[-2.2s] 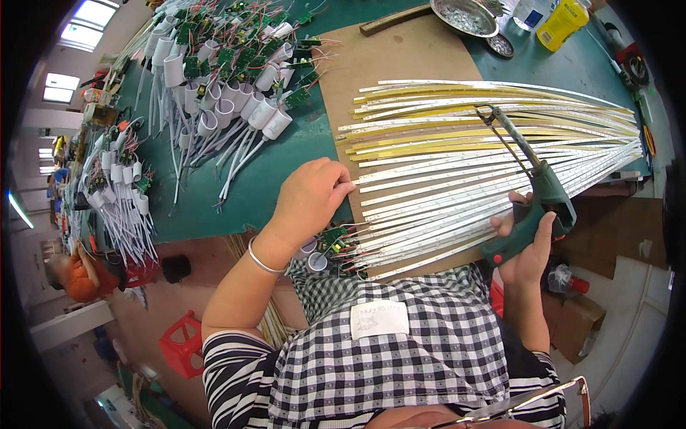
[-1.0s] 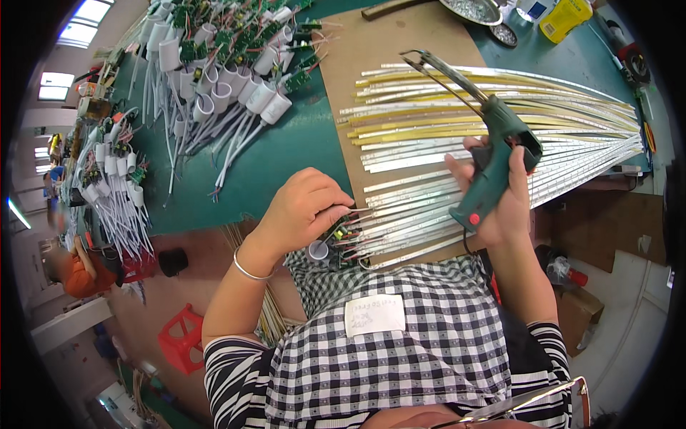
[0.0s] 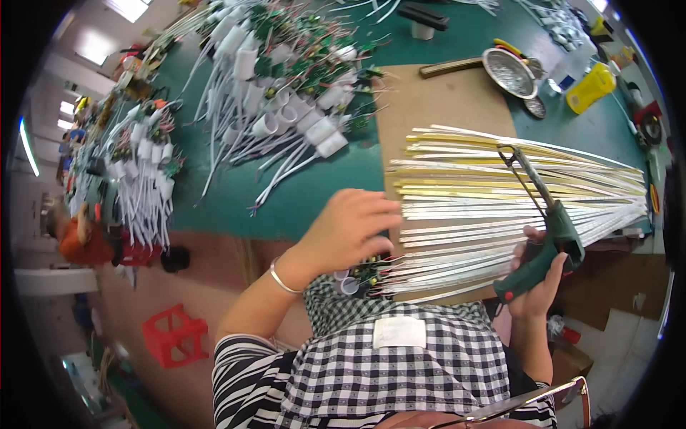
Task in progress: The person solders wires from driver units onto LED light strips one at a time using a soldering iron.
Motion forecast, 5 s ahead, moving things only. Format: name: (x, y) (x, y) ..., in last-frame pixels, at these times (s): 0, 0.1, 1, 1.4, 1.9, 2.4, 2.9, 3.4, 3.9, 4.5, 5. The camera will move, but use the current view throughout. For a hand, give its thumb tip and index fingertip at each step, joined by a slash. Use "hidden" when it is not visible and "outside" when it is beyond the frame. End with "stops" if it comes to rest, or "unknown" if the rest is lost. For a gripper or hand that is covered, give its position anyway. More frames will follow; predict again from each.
green soldering gun: (560, 234) (557, 229) (511, 221) (510, 221) (510, 228) (543, 229) (537, 232) (535, 248) (518, 289) (498, 295) (498, 295)
white driver unit with cable and circuit board: (331, 144) (331, 144) (331, 144) (331, 144) (331, 144) (330, 164) (328, 184) (327, 204) stops
left hand: (390, 249)/(398, 221) (396, 240)/(399, 225) (440, 280)/(464, 271) (436, 283)/(459, 272) (433, 277)/(453, 271) (369, 138)/(369, 126) (377, 118)/(375, 112) (389, 236)/(389, 233) stops
right hand: (566, 249)/(537, 225) (568, 248)/(533, 224) (532, 240)/(479, 218) (528, 241)/(477, 220) (523, 253)/(477, 222) (552, 255)/(516, 218) (544, 258)/(506, 226) (544, 275)/(505, 241) (515, 314)/(489, 280) (487, 316)/(474, 295) (485, 315)/(474, 292)

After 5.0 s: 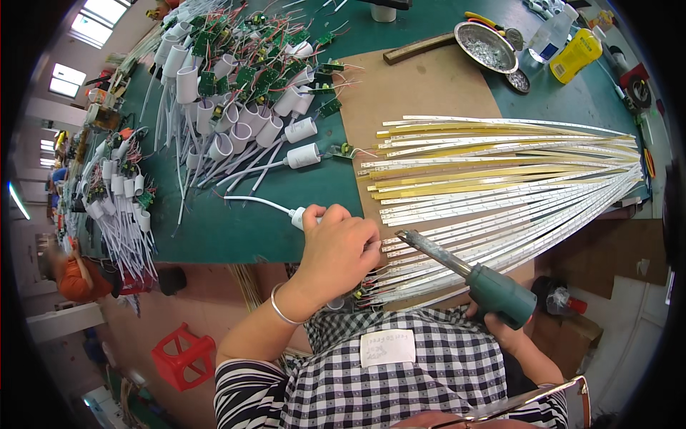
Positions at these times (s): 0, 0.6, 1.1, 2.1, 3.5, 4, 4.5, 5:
green soldering gun: (496, 292) (475, 229) (420, 215) (512, 278) (496, 292) (489, 296) (479, 293) (482, 295)
white driver unit with cable and circuit board: (300, 218) (313, 224) (320, 240) (303, 224) (299, 229) stops
left hand: (373, 244)/(370, 244) (377, 258)/(377, 254) (381, 278)/(383, 270) (374, 243)/(374, 242) (371, 246)/(369, 246) stops
right hand: (483, 317)/(470, 289) (452, 268)/(440, 244) (397, 264)/(398, 252) (475, 305)/(477, 283) (474, 313)/(472, 295) (467, 319)/(467, 301) (461, 315)/(462, 292) (462, 317)/(465, 292)

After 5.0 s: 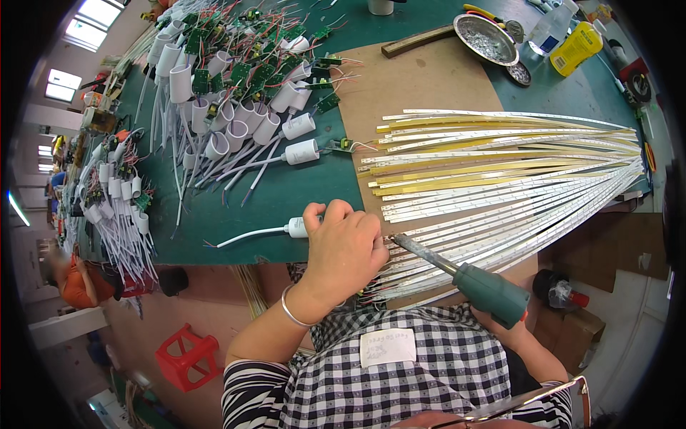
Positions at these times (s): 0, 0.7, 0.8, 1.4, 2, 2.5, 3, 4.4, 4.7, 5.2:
green soldering gun: (486, 291) (484, 294) (482, 294) (486, 293) (504, 281) (583, 98) (600, 212) (481, 214) (480, 214) (488, 213)
right hand: (465, 313)/(469, 287) (465, 313)/(471, 286) (464, 314)/(472, 285) (464, 313)/(469, 289) (480, 301)/(480, 282) (559, 109)/(561, 102) (582, 229)/(578, 194) (456, 252)/(447, 205) (456, 254)/(446, 210) (468, 255)/(458, 206)

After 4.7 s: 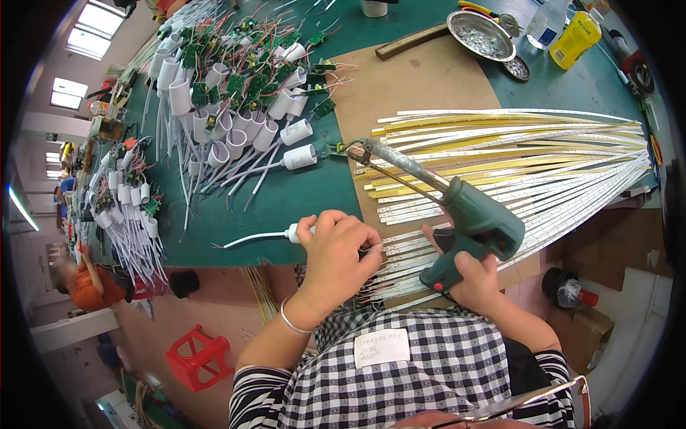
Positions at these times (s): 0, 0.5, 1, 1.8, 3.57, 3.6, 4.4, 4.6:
green soldering gun: (478, 214) (486, 213) (495, 289) (501, 294) (530, 273) (530, 275) (518, 272) (519, 270)
white driver unit with cable and circuit board: (297, 233) (300, 219) (303, 213) (304, 213) (315, 214) stops
white driver unit with cable and circuit board: (300, 157) (300, 157) (300, 157) (300, 157) (291, 131) (293, 128) (290, 224) (291, 224)
left hand: (375, 249)/(373, 247) (374, 241)/(370, 244) (373, 242)/(371, 244) (374, 244)/(371, 245) (350, 162)/(352, 152) (353, 157)/(355, 146) (364, 249)/(366, 245) (367, 255)/(370, 250)
right hand: (452, 255)/(444, 211) (464, 256)/(456, 206) (472, 313)/(471, 298) (471, 311)/(472, 289) (507, 291)/(505, 262) (507, 291)/(505, 262) (494, 297)/(491, 268) (497, 295)/(495, 263)

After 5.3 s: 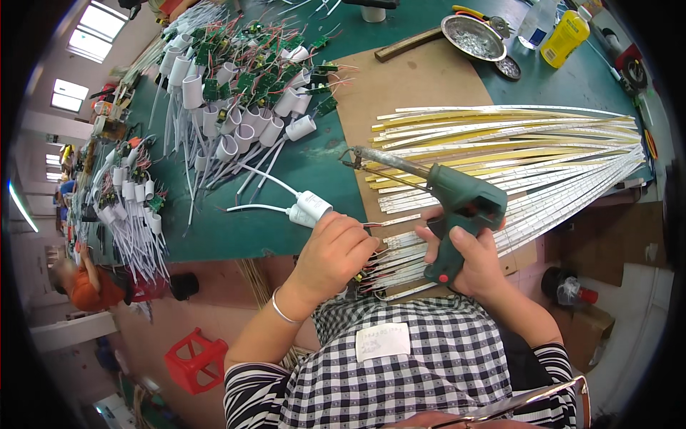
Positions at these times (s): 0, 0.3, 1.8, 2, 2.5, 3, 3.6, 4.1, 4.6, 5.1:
green soldering gun: (462, 195) (461, 196) (459, 199) (459, 199) (458, 198) (512, 264) (478, 281) (481, 284) (477, 284) (492, 285)
right hand: (452, 228)/(434, 202) (446, 231)/(432, 202) (443, 234)/(432, 205) (443, 234)/(431, 205) (444, 233)/(432, 203) (478, 290)/(473, 261) (463, 303)/(465, 277) (464, 303)/(464, 284) (462, 307)/(464, 283) (474, 304)/(472, 285)

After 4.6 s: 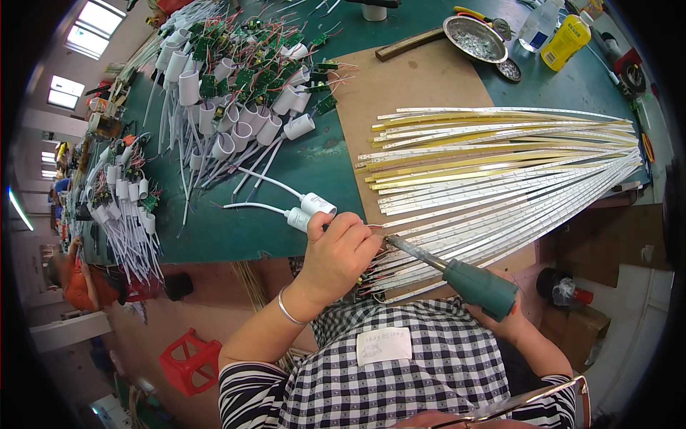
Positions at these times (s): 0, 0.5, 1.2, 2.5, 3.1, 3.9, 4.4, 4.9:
green soldering gun: (476, 285) (491, 287) (491, 287) (483, 289) (477, 288) (511, 266) (538, 245) (543, 245)
left hand: (370, 246)/(375, 241) (369, 247)/(374, 242) (368, 244)/(376, 235) (373, 242)/(375, 241) (373, 241)/(376, 239) (371, 233)/(372, 233) outside outside
right hand: (461, 309)/(463, 285) (473, 306)/(471, 287) (474, 305)/(470, 287) (466, 307)/(466, 287) (462, 306)/(464, 288) (492, 286)/(481, 260) (515, 269)/(510, 241) (520, 268)/(512, 245)

